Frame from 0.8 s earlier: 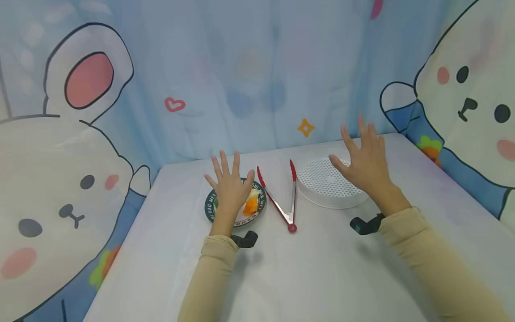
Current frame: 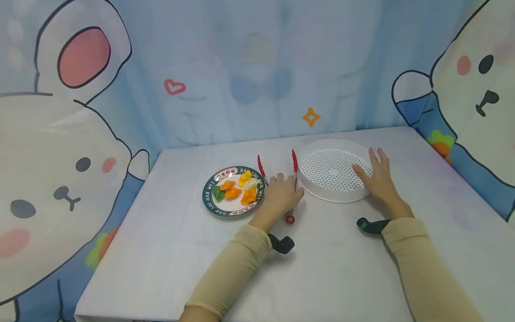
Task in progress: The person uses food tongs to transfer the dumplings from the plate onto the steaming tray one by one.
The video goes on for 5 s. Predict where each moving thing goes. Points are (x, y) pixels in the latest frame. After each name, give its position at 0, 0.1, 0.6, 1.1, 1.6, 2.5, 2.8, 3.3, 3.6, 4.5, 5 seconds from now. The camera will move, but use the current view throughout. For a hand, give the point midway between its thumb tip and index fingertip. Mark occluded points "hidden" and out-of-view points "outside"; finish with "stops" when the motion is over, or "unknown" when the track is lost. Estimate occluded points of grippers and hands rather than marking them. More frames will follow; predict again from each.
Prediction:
red-tipped metal tongs: (281, 184) (281, 184) (280, 185) (280, 183) (272, 167) (235, 160) (237, 157) (232, 178) (230, 185) (232, 186) (234, 181)
left hand: (311, 183) (313, 183) (308, 185) (307, 181) (293, 168) (250, 152) (250, 155) (248, 177) (248, 182) (250, 183) (252, 179)
right hand: (375, 157) (379, 159) (382, 164) (381, 164) (381, 163) (381, 163) (380, 163) (376, 168) stops

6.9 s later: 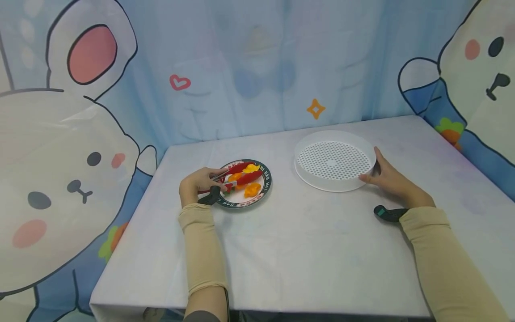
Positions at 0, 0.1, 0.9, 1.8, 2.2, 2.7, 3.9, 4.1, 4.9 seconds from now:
red-tipped metal tongs: (227, 180) (226, 179) (223, 183) (224, 182) (224, 179) (222, 180) (255, 154) (271, 158) (275, 161)
yellow dumpling: (251, 168) (251, 168) (251, 168) (251, 168) (251, 166) (252, 164) (288, 131) (303, 138) (303, 152)
white dumpling: (255, 178) (255, 178) (255, 178) (255, 178) (252, 172) (252, 170) (290, 139) (304, 146) (335, 169)
left hand: (244, 178) (243, 178) (236, 182) (239, 180) (239, 179) (239, 178) (271, 155) (287, 158) (286, 162)

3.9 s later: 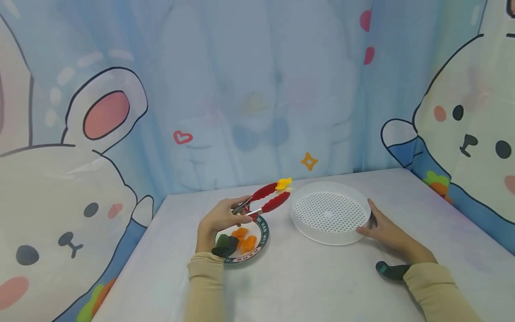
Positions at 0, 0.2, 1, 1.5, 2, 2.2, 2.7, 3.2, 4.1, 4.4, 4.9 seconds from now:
red-tipped metal tongs: (253, 205) (268, 209) (272, 213) (254, 206) (244, 201) (242, 199) (228, 203) (223, 222) (222, 230) (220, 239) (221, 244)
yellow dumpling: (284, 183) (299, 190) (299, 203) stops
white dumpling: (286, 191) (300, 197) (332, 221) stops
left hand: (268, 206) (284, 210) (283, 213) (266, 208) (258, 201) (256, 199) (248, 206) (238, 220) (239, 227) (236, 234) (238, 243)

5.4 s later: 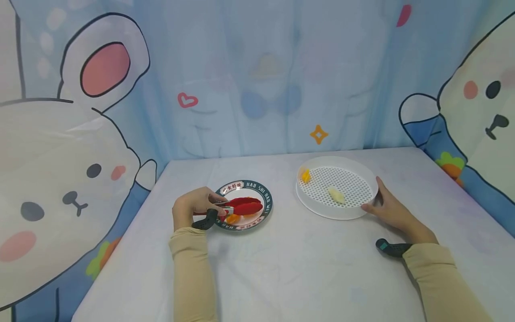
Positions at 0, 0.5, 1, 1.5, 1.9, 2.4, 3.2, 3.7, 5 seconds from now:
red-tipped metal tongs: (224, 208) (228, 191) (268, 164) (308, 192) (308, 195) (308, 196) (307, 196) (284, 183) (224, 207)
orange dumpling: (250, 206) (253, 184) (297, 146) (321, 176) (314, 169) stops
left hand: (243, 207) (245, 191) (284, 167) (319, 191) (320, 193) (321, 197) (320, 198) (295, 185) (241, 210)

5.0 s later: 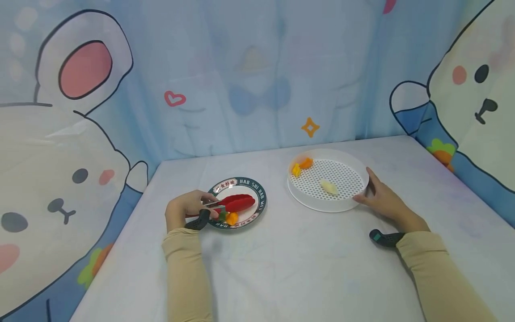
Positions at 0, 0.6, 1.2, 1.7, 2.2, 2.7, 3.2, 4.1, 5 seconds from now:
red-tipped metal tongs: (217, 206) (210, 202) (214, 204) (219, 199) (239, 177) (282, 182) (286, 186) (225, 194) (201, 211)
orange dumpling: (241, 203) (241, 203) (239, 200) (242, 193) (259, 165) (302, 168) (318, 186) stops
left hand: (235, 208) (225, 203) (232, 206) (237, 201) (257, 178) (296, 181) (298, 186) (240, 195) (218, 213)

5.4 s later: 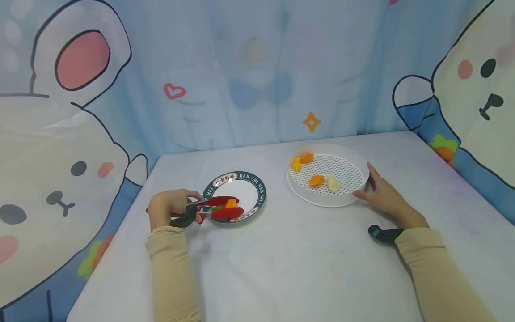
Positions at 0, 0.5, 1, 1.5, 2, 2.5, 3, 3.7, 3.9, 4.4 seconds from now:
red-tipped metal tongs: (203, 207) (212, 198) (220, 191) (230, 177) (282, 173) (268, 166) (201, 199) (193, 206) (195, 201) (200, 196)
orange dumpling: (231, 204) (241, 194) (246, 185) (257, 173) (303, 162) (310, 181) stops
green dumpling: (217, 208) (217, 208) (217, 208) (217, 208) (217, 208) (217, 208) (217, 205) (216, 200) (224, 199) (229, 196)
left hand: (220, 210) (230, 199) (237, 191) (249, 179) (296, 172) (282, 167) (218, 198) (208, 205) (214, 200) (218, 198)

